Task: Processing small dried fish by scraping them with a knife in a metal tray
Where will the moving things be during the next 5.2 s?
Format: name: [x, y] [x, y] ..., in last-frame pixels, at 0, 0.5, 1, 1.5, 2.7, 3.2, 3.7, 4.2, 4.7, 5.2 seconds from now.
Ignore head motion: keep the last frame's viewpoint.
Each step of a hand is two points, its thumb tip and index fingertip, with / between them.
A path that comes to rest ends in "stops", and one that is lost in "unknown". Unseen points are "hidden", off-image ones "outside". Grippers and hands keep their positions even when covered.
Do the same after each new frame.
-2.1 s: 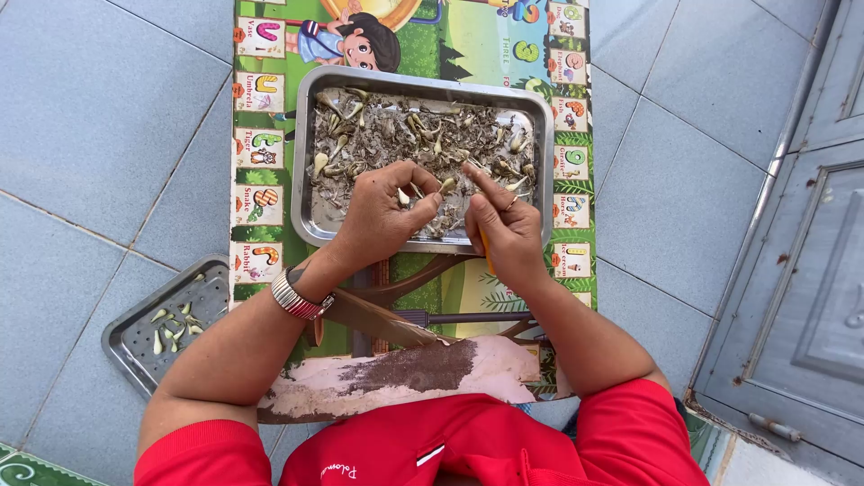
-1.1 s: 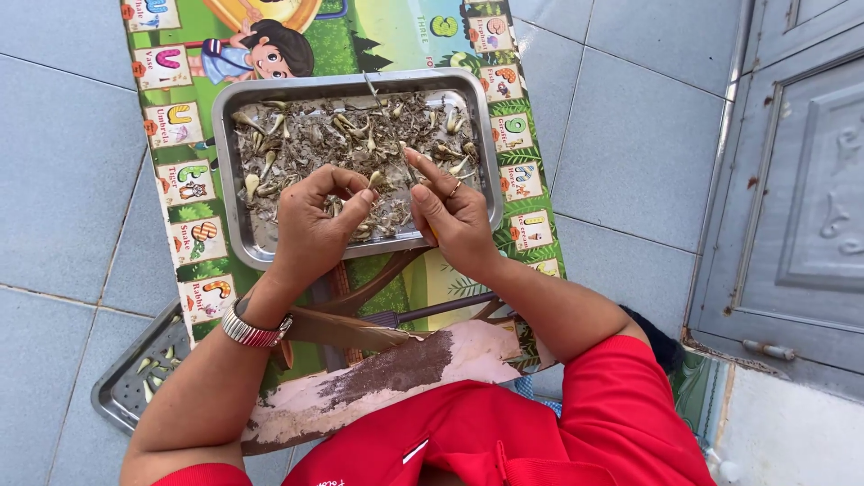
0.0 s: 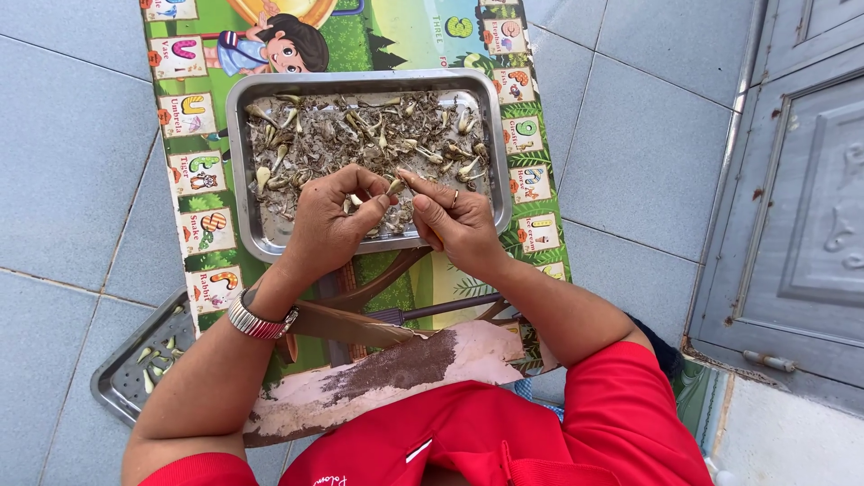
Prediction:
knife with orange handle: [412, 197] [426, 191] [432, 167] [408, 192] [416, 186] [408, 187] [413, 184] [408, 190] [422, 170] [392, 188]
small pale dried fish: [394, 186] [393, 179] [389, 173] [389, 174] [388, 176] [391, 180] [394, 177] [385, 179] [395, 172] [363, 153]
left hand: [386, 196]/[384, 202] [385, 190]/[379, 198] [382, 183]/[375, 191] [382, 184]/[374, 190] [381, 187]/[373, 195] [383, 190]/[377, 197] [385, 188]/[381, 192] [372, 187]/[369, 186] [376, 178]/[376, 177] [344, 172]/[343, 168]
right hand: [419, 200]/[402, 175] [428, 184]/[411, 151] [439, 173]/[427, 138] [408, 206]/[396, 164] [423, 185]/[407, 155] [420, 191]/[403, 164] [423, 190]/[407, 163] [414, 193]/[399, 165] [431, 175]/[416, 144] [392, 183]/[379, 137]

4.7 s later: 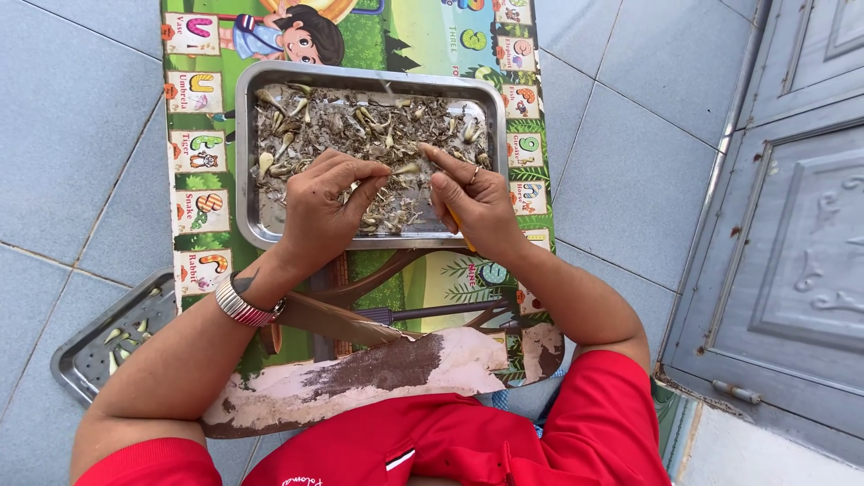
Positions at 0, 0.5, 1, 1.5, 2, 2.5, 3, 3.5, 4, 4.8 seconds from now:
knife with orange handle: [429, 171] [399, 186] [419, 183] [401, 186] [415, 175] [429, 171] [409, 188] [411, 184] [434, 162] [428, 171]
small pale dried fish: [404, 170] [373, 148] [381, 159] [386, 164] [387, 170] [382, 166] [386, 167] [386, 169] [383, 166] [381, 164]
left hand: [385, 174]/[385, 173] [352, 165]/[352, 161] [362, 171]/[360, 171] [372, 180]/[367, 179] [372, 185]/[369, 183] [367, 181]/[364, 180] [370, 184]/[366, 181] [372, 184]/[366, 181] [368, 182]/[364, 179] [366, 178]/[363, 177]
right hand: [438, 177]/[427, 146] [400, 181]/[391, 134] [425, 179]/[419, 129] [399, 202]/[393, 146] [422, 182]/[404, 147] [436, 177]/[420, 140] [404, 202]/[399, 147] [413, 192]/[397, 156] [442, 170]/[427, 134] [436, 175]/[419, 140]

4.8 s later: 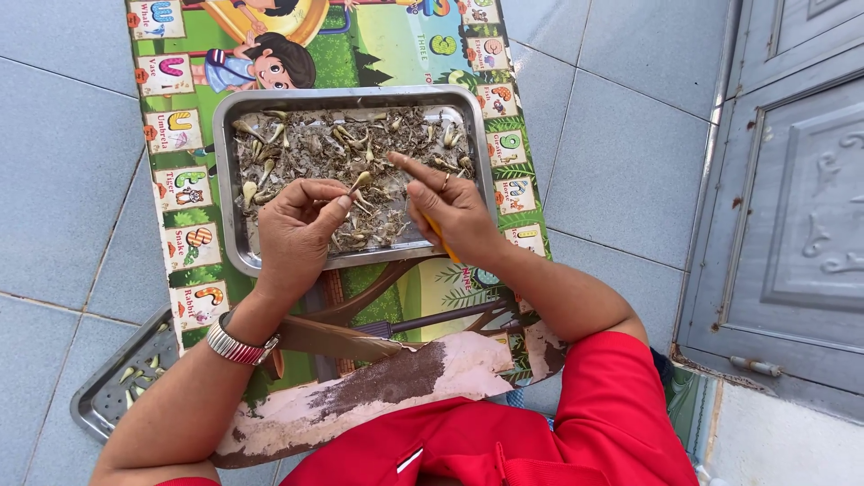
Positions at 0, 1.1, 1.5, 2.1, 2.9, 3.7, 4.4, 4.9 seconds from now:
knife with orange handle: [406, 184] [398, 199] [389, 206] [388, 207] [389, 191] [379, 189] [396, 203] [388, 191]
left hand: [348, 197]/[344, 196] [355, 203]/[354, 201] [365, 210]/[361, 203] [362, 203]/[363, 204] [359, 209]/[355, 208] [372, 217]/[364, 215] [362, 213]/[357, 213] [362, 212]/[357, 212]
right hand: [414, 187]/[394, 154] [403, 200]/[385, 161] [394, 209]/[374, 171] [395, 210]/[371, 175] [402, 208]/[381, 174] [391, 206]/[373, 175] [404, 213]/[389, 166] [401, 213]/[381, 177]

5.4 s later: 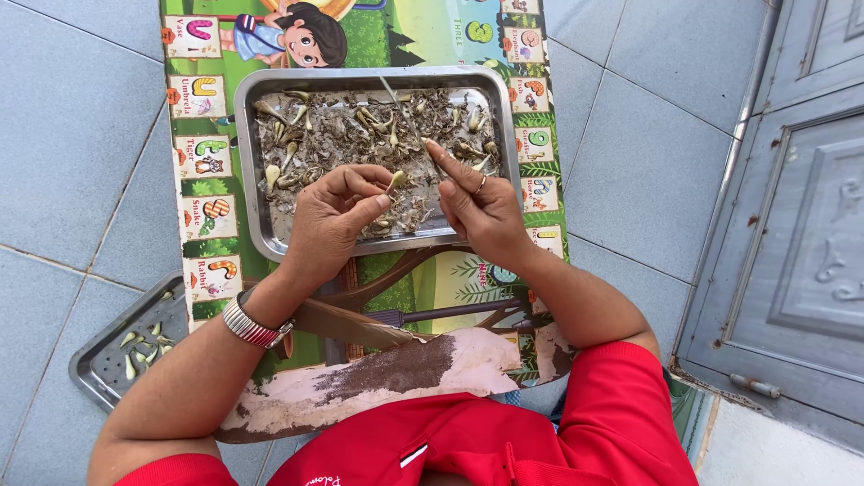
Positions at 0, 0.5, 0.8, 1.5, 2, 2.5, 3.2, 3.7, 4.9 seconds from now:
knife with orange handle: [435, 167] [434, 177] [417, 201] [443, 177] [418, 194] [415, 199] [418, 188] [425, 186] [442, 172]
right hand: [445, 185]/[428, 147] [442, 190]/[426, 148] [424, 204]/[404, 170] [453, 182]/[431, 144] [426, 199]/[409, 156] [423, 204]/[405, 167] [434, 203]/[410, 155] [437, 194]/[419, 169] [453, 173]/[433, 147]

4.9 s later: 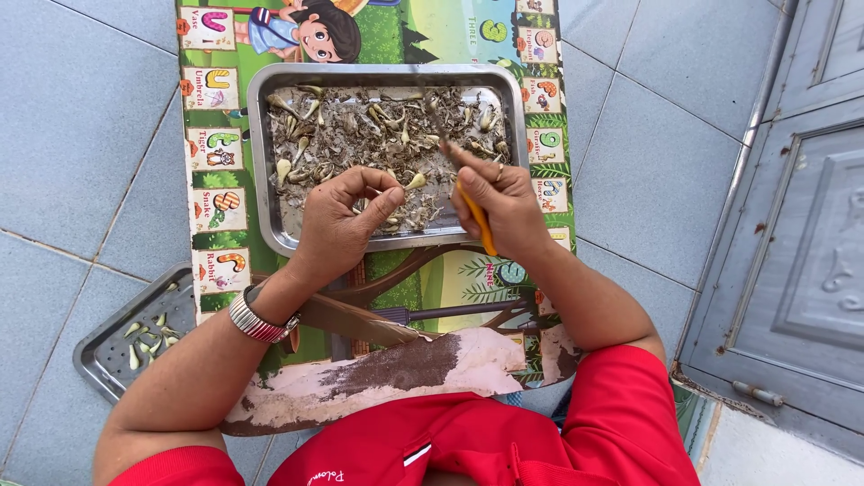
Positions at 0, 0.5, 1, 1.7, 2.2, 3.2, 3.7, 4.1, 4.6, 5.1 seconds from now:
knife with orange handle: [454, 170] [454, 157] [425, 203] [437, 186] [456, 164] [425, 182] [427, 182] [431, 180] [425, 181] [432, 176]
right hand: [465, 171]/[445, 145] [469, 171]/[449, 142] [432, 208]/[413, 174] [447, 190]/[431, 163] [470, 178]/[448, 141] [443, 197]/[424, 166] [447, 196]/[428, 164] [450, 196]/[431, 168] [447, 202]/[427, 167] [452, 194]/[431, 168]

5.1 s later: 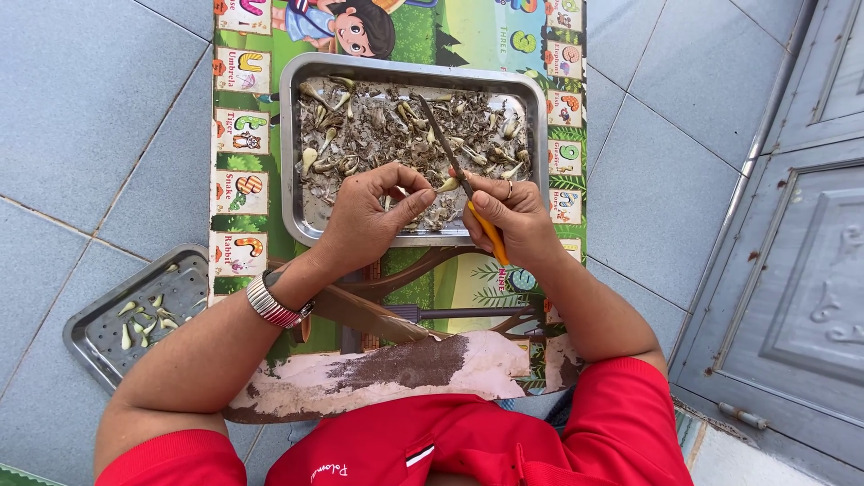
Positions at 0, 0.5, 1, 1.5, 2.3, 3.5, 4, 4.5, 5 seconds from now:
knife with orange handle: [460, 177] [462, 174] [492, 155] [501, 155] [483, 169] [459, 198] [462, 194] [481, 176] [469, 193]
small pale dried fish: [447, 185] [449, 182] [442, 177] [444, 179] [448, 189] [434, 168] stops
right hand: [478, 195]/[460, 169] [479, 193]/[466, 168] [501, 171]/[485, 143] [509, 172]/[489, 141] [495, 184]/[478, 158] [461, 206]/[444, 173] [468, 202]/[454, 166] [488, 184]/[476, 149] [468, 203]/[464, 147]

